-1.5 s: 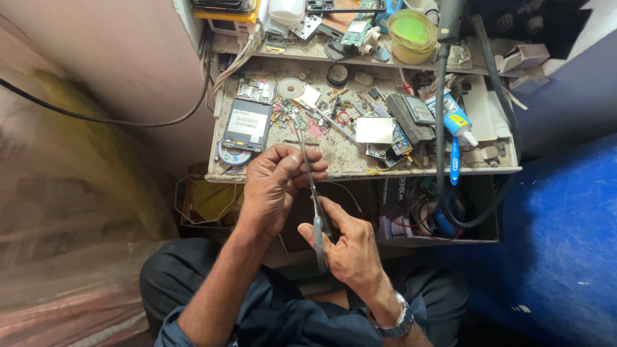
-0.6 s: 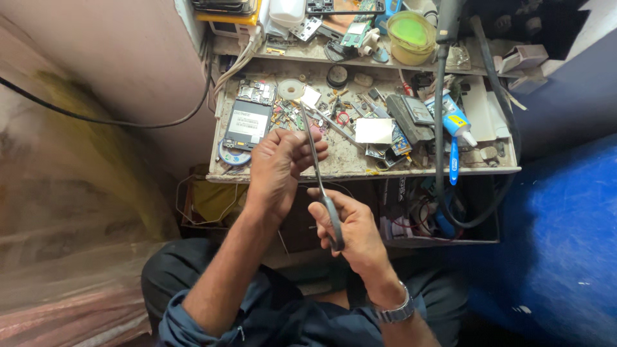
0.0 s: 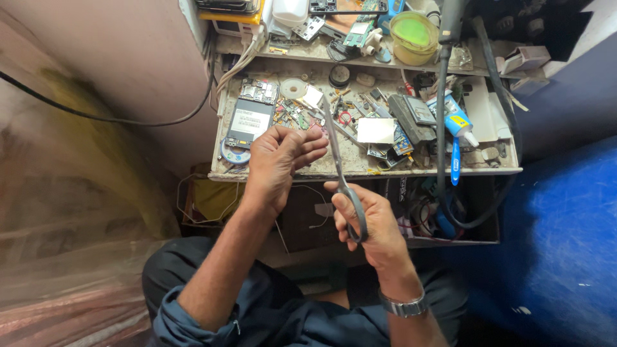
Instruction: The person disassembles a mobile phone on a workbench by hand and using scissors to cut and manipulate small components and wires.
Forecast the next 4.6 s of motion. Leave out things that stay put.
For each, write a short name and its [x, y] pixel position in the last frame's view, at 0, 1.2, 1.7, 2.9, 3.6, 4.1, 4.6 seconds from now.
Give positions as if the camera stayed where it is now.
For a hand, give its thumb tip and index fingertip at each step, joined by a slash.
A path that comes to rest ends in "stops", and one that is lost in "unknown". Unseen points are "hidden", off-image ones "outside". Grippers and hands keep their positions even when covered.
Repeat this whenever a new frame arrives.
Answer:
grey-handled scissors: [339, 170] [369, 178] [367, 178] [317, 106] [366, 88] [359, 85] [364, 82]
left hand: [299, 131]/[300, 137] [304, 141]/[305, 134] [303, 140]/[311, 133] [308, 151]/[302, 93] [317, 133]/[321, 132] [316, 126]/[320, 131] [312, 120]/[317, 128]
right hand: [338, 197]/[327, 190] [367, 213]/[359, 201] [364, 214]/[358, 202] [314, 154]/[322, 113] [326, 131]/[344, 98] [324, 132]/[344, 98] [326, 127]/[343, 97]

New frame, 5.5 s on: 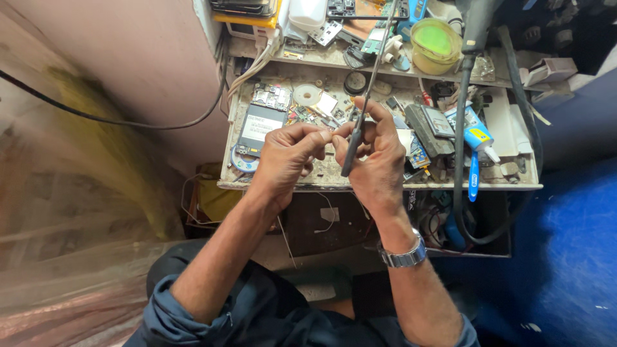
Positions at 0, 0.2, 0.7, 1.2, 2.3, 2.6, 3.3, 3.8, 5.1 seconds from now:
grey-handled scissors: [368, 94] [370, 93] [363, 94] [343, 166] [348, 165] [347, 167] [345, 170] [342, 170] [399, 199]
left hand: [324, 134]/[327, 139] [326, 135]/[329, 142] [326, 133]/[327, 140] [324, 128]/[327, 131] [322, 130]/[336, 123] [327, 131]/[338, 135] [327, 131]/[335, 137] [326, 129]/[334, 134] [341, 149]/[335, 150]
right hand: [334, 140]/[357, 101] [336, 141]/[360, 99] [334, 142]/[358, 104] [326, 205]/[346, 173] [357, 202]/[337, 181] [362, 207]/[333, 188] [356, 210]/[330, 191] [347, 204]/[327, 192] [417, 230]/[379, 216]

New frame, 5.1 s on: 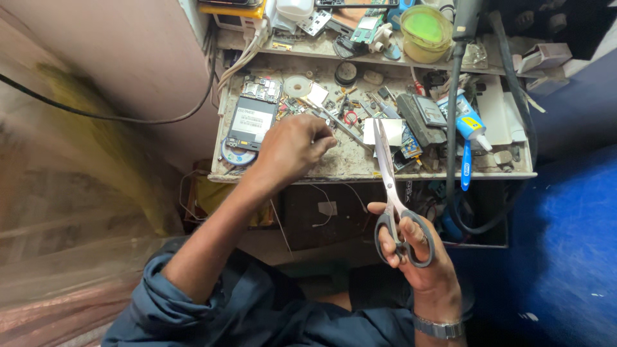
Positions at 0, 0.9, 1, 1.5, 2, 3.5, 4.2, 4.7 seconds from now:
grey-handled scissors: [390, 189] [408, 183] [435, 183] [593, 90] [592, 53] [569, 52] stops
thin white rectangular sheet: [384, 132] [384, 132] [384, 132] [384, 132] [384, 132] [384, 132] [387, 137] [348, 106]
left hand: [333, 140]/[328, 141] [296, 128]/[298, 119] [284, 154]/[286, 142] [262, 246]/[259, 240] [253, 247]/[253, 242] [328, 228]/[335, 215] [369, 153]/[376, 140] [331, 122]/[335, 102]
right hand: [410, 221]/[373, 207] [398, 232]/[398, 196] [421, 221]/[427, 195] [610, 107]/[586, 112] [594, 79]/[580, 82] [420, 175]/[433, 161] [425, 154]/[428, 139] [373, 127]/[383, 116]

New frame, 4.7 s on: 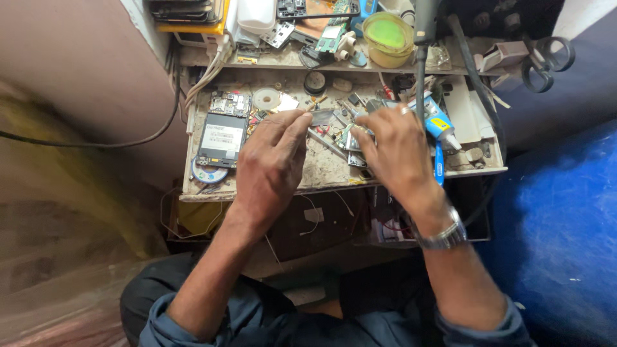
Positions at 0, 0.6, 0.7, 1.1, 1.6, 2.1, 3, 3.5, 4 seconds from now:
thin white rectangular sheet: [321, 118] [288, 120] [291, 123] [329, 136] [331, 127] [312, 117] [306, 111] stops
dark grey rectangular block: [376, 107] [376, 107] [376, 107] [376, 107] [376, 107] [393, 125] [416, 126] [406, 141] [384, 142]
metal tweezers: hidden [353, 87] [365, 101] [441, 59] hidden hidden hidden hidden hidden
green circuit board: [353, 140] [353, 140] [353, 140] [353, 140] [370, 151] hidden hidden [348, 127] [341, 124]
blue circuit board: [384, 148] [384, 148] [384, 148] [384, 148] [379, 145] [365, 132] hidden hidden hidden
left hand: [306, 135]/[308, 115] [275, 137]/[273, 119] [279, 139]/[280, 121] [313, 154]/[321, 137] [377, 175]/[366, 137] [353, 153]/[357, 128] [357, 153]/[375, 131] [357, 162]/[351, 126] [309, 248]/[314, 232]
right hand: [351, 134]/[360, 123] [359, 97]/[367, 102] [366, 82]/[374, 89] [452, 48]/[440, 54] [395, 140]/[427, 128] [391, 146]/[413, 138] [415, 144]/[434, 140] [402, 162]/[420, 158] [378, 174]/[390, 161]

